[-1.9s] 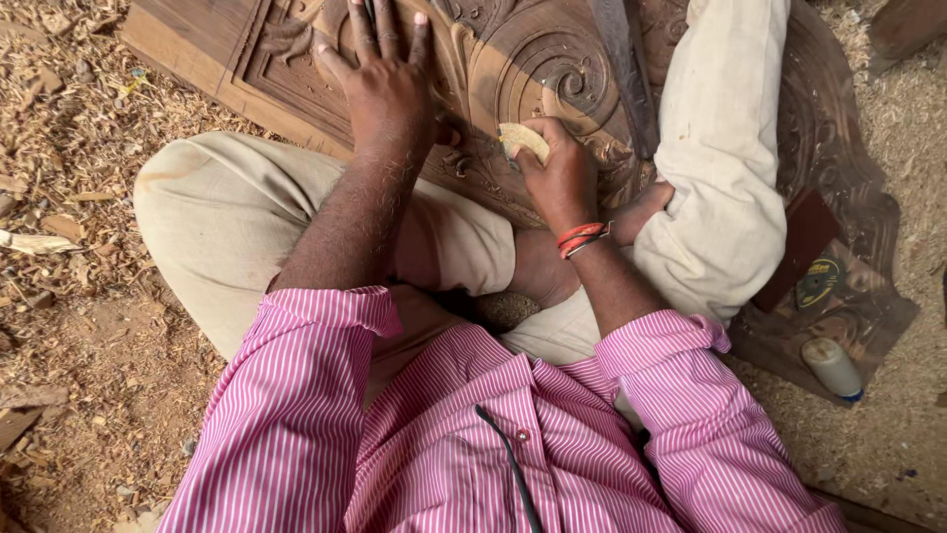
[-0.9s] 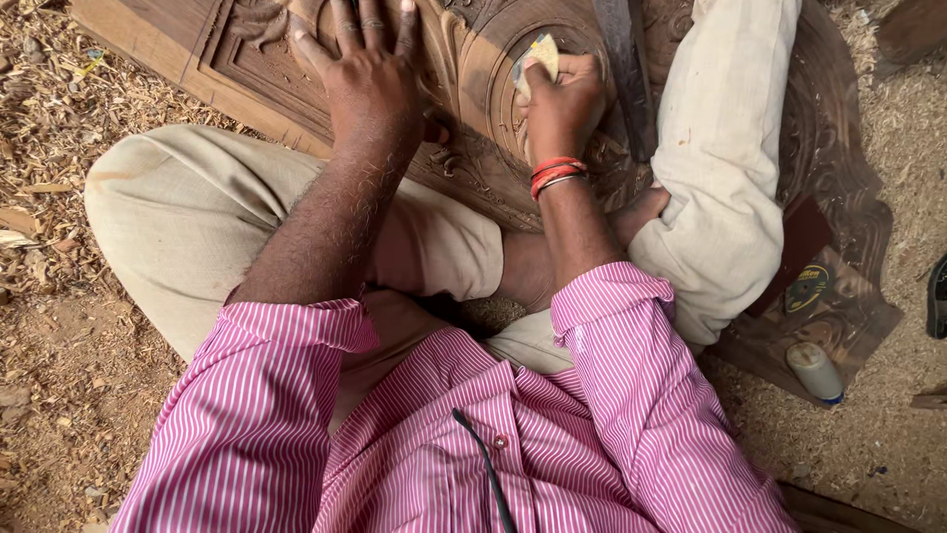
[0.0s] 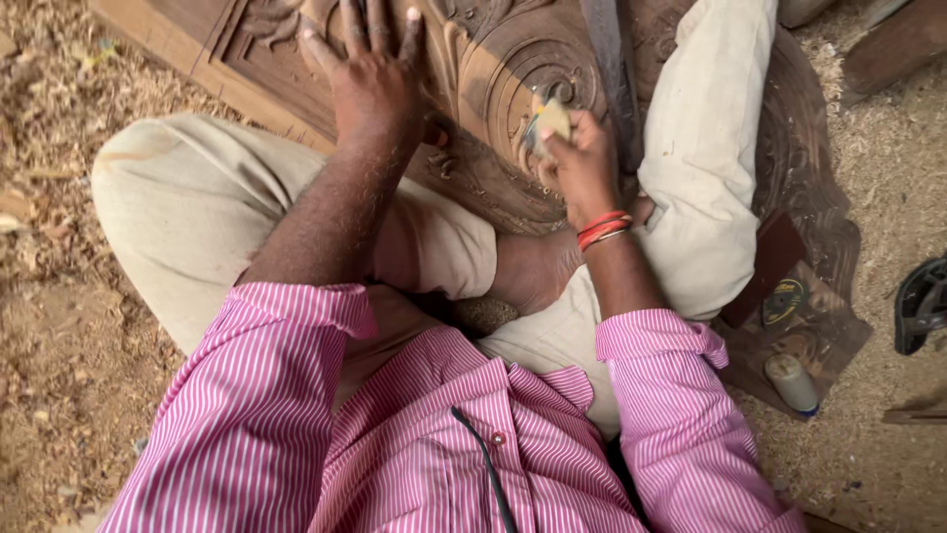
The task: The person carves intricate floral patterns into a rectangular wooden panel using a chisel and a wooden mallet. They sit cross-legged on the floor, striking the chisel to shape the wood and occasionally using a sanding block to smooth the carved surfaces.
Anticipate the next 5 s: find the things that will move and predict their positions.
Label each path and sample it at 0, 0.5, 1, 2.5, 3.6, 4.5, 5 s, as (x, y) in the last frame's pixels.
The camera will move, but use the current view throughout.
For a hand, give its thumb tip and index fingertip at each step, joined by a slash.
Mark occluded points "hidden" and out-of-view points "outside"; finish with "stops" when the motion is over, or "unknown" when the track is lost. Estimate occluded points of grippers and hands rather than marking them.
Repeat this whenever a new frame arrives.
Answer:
folded pale yellow sandpaper: (549, 124) (541, 115) (513, 131) (524, 156) (522, 112) (527, 56) (507, 79)
left hand: (438, 106)/(417, 8) (435, 107)/(419, 14) (435, 102)/(416, 12) (438, 108)/(413, 9) (442, 100)/(415, 0) (420, 95)/(417, 10) (430, 100)/(414, 13)
right hand: (543, 131)/(548, 115) (552, 113)/(580, 87) (506, 129)/(520, 111) (520, 165)/(523, 147) (520, 112)/(535, 100) (531, 43)/(551, 48) (504, 68)/(527, 59)

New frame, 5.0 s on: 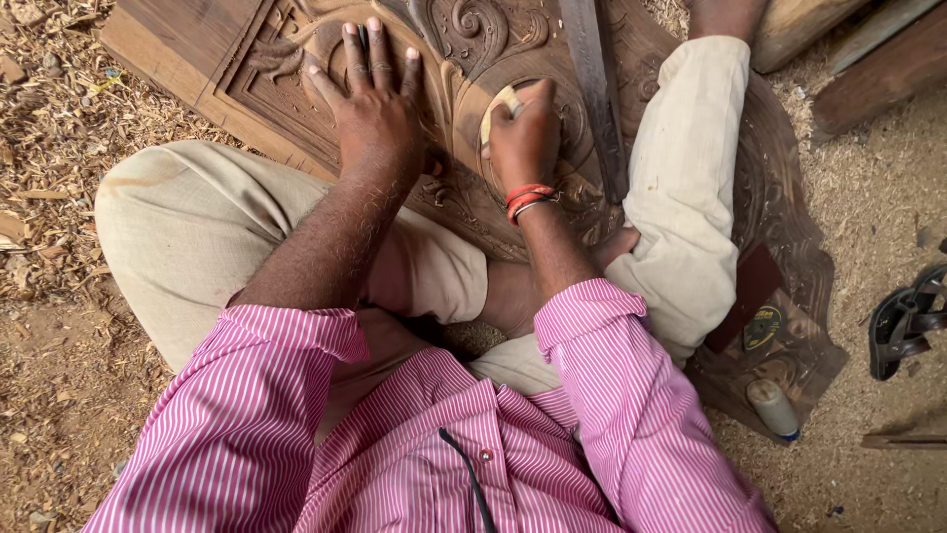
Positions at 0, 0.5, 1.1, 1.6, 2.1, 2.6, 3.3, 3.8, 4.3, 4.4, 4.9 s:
folded pale yellow sandpaper: (500, 113) (489, 162) (535, 128) (526, 95) (515, 95) (491, 160) (501, 161) (524, 144) (526, 113) (523, 116) (515, 117)
left hand: (426, 129)/(415, 48) (435, 134)/(417, 48) (433, 138)/(417, 48) (420, 129)/(419, 57) (423, 129)/(415, 49) (423, 121)/(418, 48) (437, 136)/(425, 46) (426, 137)/(424, 44) (442, 146)/(423, 49) stops
right hand: (498, 103)/(520, 96) (487, 173)/(498, 143) (533, 132)/(546, 117) (537, 87)/(546, 86) (521, 86)/(531, 86) (489, 164)/(496, 147) (501, 167)/(510, 147) (526, 139)/(537, 134) (532, 105)/(546, 108) (528, 105)/(544, 108) (524, 111)/(536, 111)

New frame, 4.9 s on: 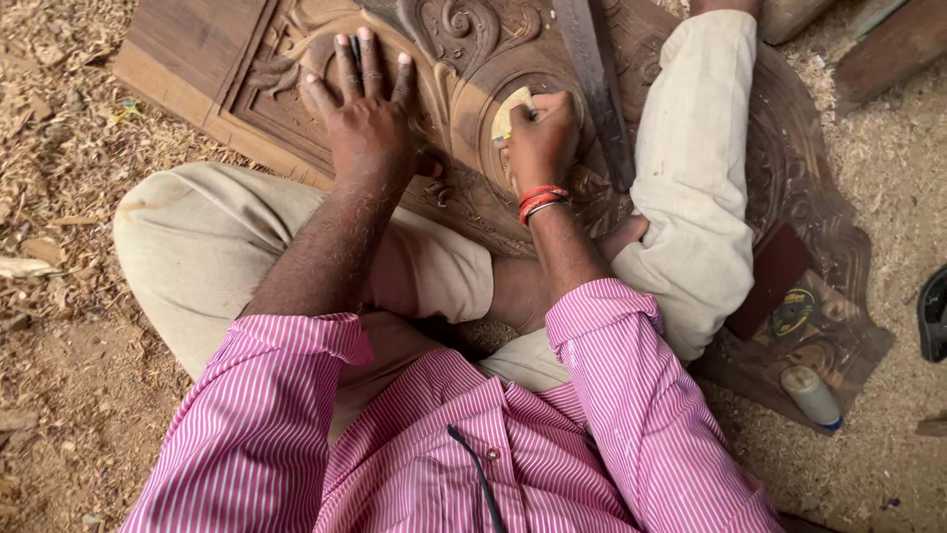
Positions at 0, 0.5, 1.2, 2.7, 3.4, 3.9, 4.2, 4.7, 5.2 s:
folded pale yellow sandpaper: (511, 113) (505, 165) (522, 132) (477, 169) (507, 72) (488, 88) (475, 101) (476, 110) (592, 77)
long dark metal file: (596, 81) (596, 81) (596, 81) (596, 81) (596, 81) (596, 81) (596, 81) (596, 81) (586, 60)
left hand: (433, 144)/(409, 53) (434, 143)/(408, 55) (432, 133)/(414, 53) (445, 150)/(412, 58) (442, 147)/(410, 58) (427, 128)/(405, 53) (435, 131)/(407, 55) (427, 121)/(409, 54) (432, 130)/(410, 55)
right hand: (518, 105)/(530, 105) (506, 173)/(511, 159) (523, 127)/(538, 120) (479, 173)/(485, 147) (518, 57)/(529, 52) (490, 65)/(502, 50) (480, 81)/(489, 69) (474, 106)/(480, 86) (581, 79)/(583, 66)

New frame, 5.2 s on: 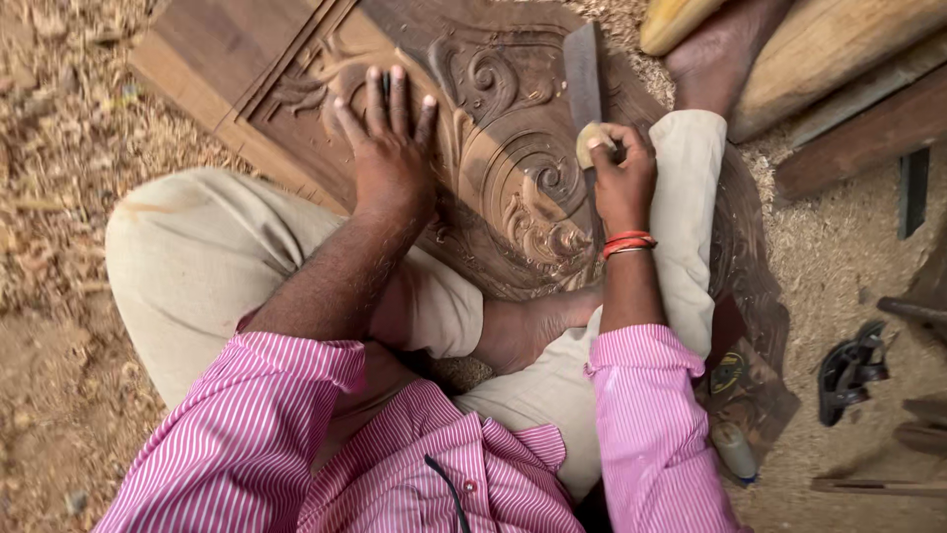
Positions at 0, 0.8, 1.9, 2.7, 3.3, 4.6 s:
folded pale yellow sandpaper: (593, 144) (558, 192) hidden hidden (514, 125) (534, 113)
long dark metal file: (589, 126) (527, 251) stops
left hand: (441, 167)/(433, 95) (439, 176)/(435, 93) (440, 169)/(441, 94) (439, 170)/(444, 94) (450, 181)/(445, 95) (429, 152)/(448, 89)
right hand: (584, 143)/(586, 131) (559, 202)/(552, 183) (513, 110)/(505, 105) (537, 120)/(510, 105) (541, 125)/(520, 115) (559, 119)/(542, 105)

